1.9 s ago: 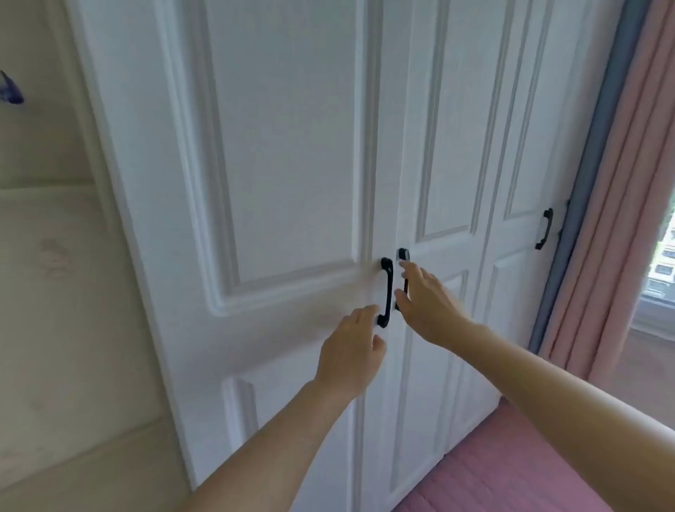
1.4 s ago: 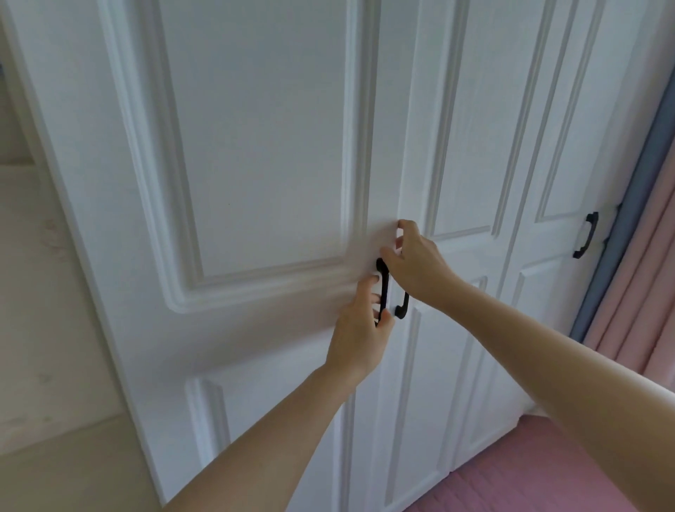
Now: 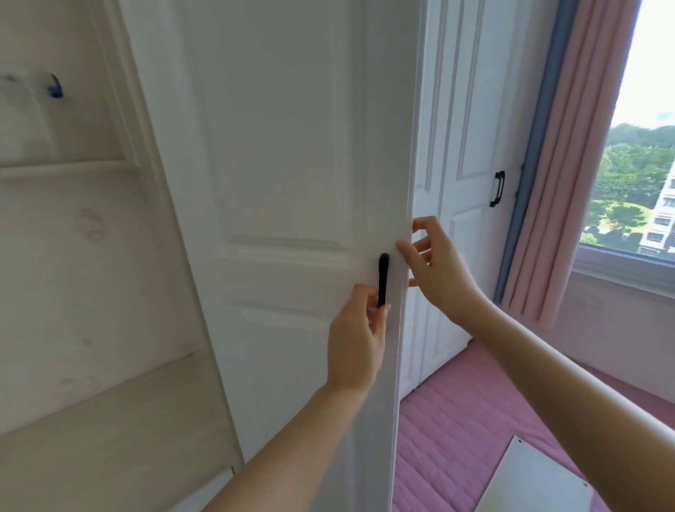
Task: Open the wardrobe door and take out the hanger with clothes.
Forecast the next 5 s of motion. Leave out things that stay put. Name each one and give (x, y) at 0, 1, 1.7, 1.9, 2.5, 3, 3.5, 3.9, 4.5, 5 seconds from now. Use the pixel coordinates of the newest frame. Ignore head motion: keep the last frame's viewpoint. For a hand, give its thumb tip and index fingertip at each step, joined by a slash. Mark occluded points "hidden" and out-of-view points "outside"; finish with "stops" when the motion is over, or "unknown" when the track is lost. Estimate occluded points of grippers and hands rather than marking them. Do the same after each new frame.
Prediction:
white wardrobe door: (301, 253) (238, 312) (206, 300) (192, 303) (27, 247) stops
white lettered T-shirt on pink hanger: hidden hidden (228, 250) (228, 250) (228, 250) (228, 250) (228, 250) (242, 340) (265, 322) (257, 321)
left hand: (386, 304)/(381, 304) (214, 485)/(133, 410) (256, 484)/(189, 433) (323, 469)/(287, 404) (300, 304)/(284, 276) (268, 247)/(259, 238) (243, 248)/(237, 241) (242, 245)/(242, 246) (247, 225)/(248, 222) (240, 210)/(242, 207)
right hand: (399, 239)/(405, 231) (167, 383)/(168, 285) (248, 367)/(237, 307) (327, 343)/(310, 300) (372, 292)/(363, 273) (308, 246)/(310, 242) (267, 216)/(268, 210) (256, 227)/(260, 219) (262, 228)/(271, 218) (271, 215)/(269, 212)

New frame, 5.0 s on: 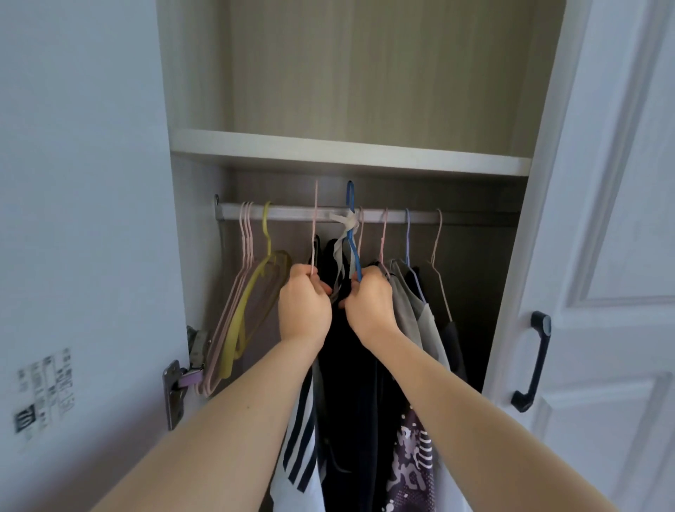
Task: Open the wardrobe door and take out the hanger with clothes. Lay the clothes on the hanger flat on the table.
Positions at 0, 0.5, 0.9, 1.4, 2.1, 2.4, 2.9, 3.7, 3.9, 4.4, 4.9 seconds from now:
white lettered T-shirt on pink hanger: (298, 443) outside outside outside hidden hidden hidden hidden hidden hidden hidden
black garment on blue hanger: (348, 412) outside hidden hidden hidden hidden hidden hidden hidden hidden hidden
left hand: (307, 274)/(314, 269) (316, 331)/(323, 321) (316, 397)/(322, 386) outside unknown
right hand: (355, 290)/(353, 283) (368, 332)/(363, 322) (397, 387)/(388, 377) outside unknown

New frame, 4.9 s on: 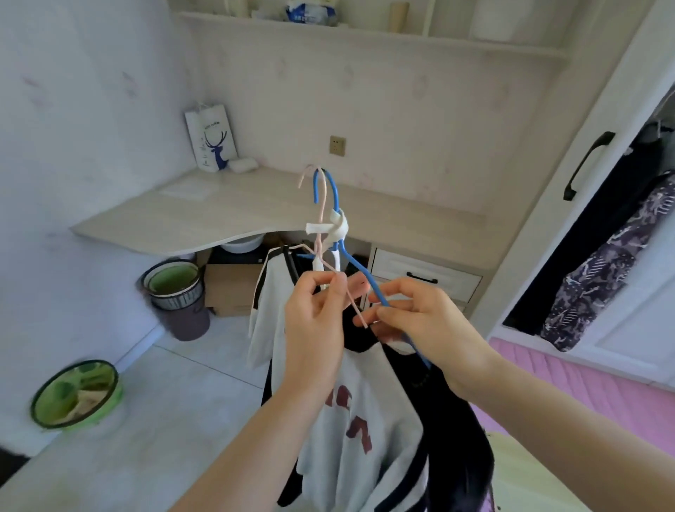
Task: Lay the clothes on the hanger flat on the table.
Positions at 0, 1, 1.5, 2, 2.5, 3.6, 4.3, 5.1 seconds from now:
white lettered T-shirt on pink hanger: (348, 422) (253, 327) (242, 282) (229, 221) (193, 195) (191, 159) (211, 207) (218, 229)
black garment on blue hanger: (454, 438) (371, 333) (359, 283) (299, 276) (264, 245) (108, 216) (292, 231) (303, 247)
left hand: (342, 274)/(346, 282) (184, 227)/(175, 199) (183, 190)/(182, 194) (174, 134)/(166, 147) (143, 108)/(136, 119) (147, 82)/(146, 88) (176, 147)/(173, 151) (185, 169)/(182, 172)
right hand: (380, 310)/(368, 303) (217, 221)/(212, 217) (235, 180)/(232, 186) (245, 130)/(239, 137) (215, 117)/(213, 113) (202, 83)/(199, 80) (220, 146)/(219, 145) (226, 165)/(228, 168)

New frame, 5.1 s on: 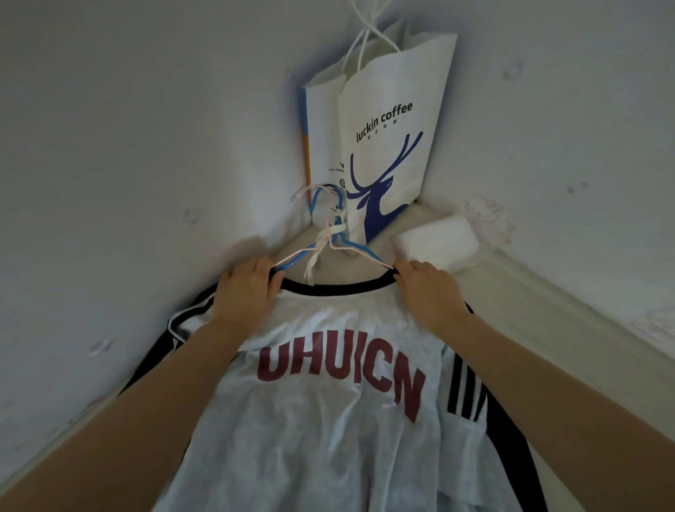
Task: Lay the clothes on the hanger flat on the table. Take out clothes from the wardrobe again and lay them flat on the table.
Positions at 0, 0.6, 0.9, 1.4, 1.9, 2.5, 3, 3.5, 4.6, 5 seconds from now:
white lettered T-shirt on pink hanger: (332, 406) (331, 409) (328, 411) (325, 427) outside outside outside hidden hidden hidden
black garment on blue hanger: (512, 454) (513, 486) (508, 477) (434, 482) stops
left hand: (275, 273)/(265, 278) (275, 286)/(273, 283) (280, 286)/(272, 277) (278, 347)/(281, 314) outside unknown
right hand: (397, 271)/(398, 269) (399, 295)/(404, 292) (400, 290)/(403, 277) (416, 355)/(418, 314) outside unknown

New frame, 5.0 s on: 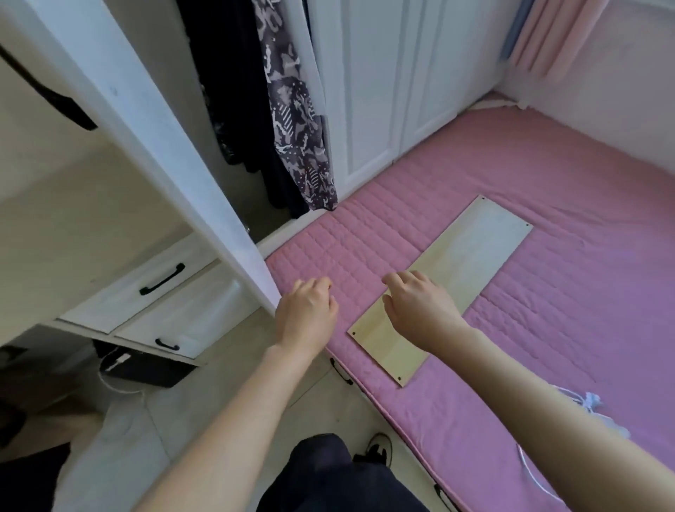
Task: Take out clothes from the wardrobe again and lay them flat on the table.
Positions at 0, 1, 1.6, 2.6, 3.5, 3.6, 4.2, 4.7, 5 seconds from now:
black sweatshirt on pink hanger: (232, 95) (232, 95) (232, 95) (231, 73) (226, 81) (231, 90) (251, 111) (281, 133) (296, 180)
grey and camouflage top on pink hanger: (295, 116) (295, 116) (295, 116) (271, 67) (248, 48) (256, 58) (290, 79) (320, 103) (335, 145)
left hand: (330, 291)/(329, 283) (264, 55)/(254, 46) outside outside outside outside outside outside outside
right hand: (386, 291)/(386, 282) (313, 54)/(312, 49) outside outside outside outside outside outside outside

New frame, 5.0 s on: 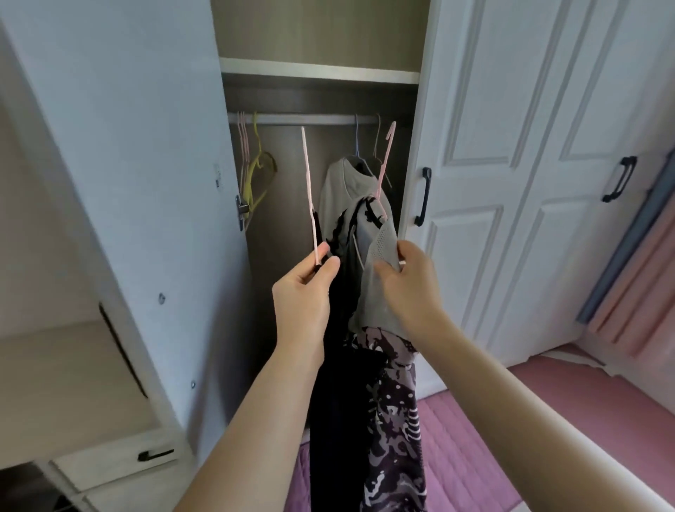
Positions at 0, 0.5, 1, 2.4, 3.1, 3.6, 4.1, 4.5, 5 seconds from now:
grey and camouflage top on pink hanger: (388, 380) outside hidden hidden hidden hidden hidden hidden hidden
left hand: (337, 257)/(328, 241) (299, 454)/(301, 413) unknown
right hand: (384, 261)/(385, 265) (417, 456)/(417, 452) outside unknown

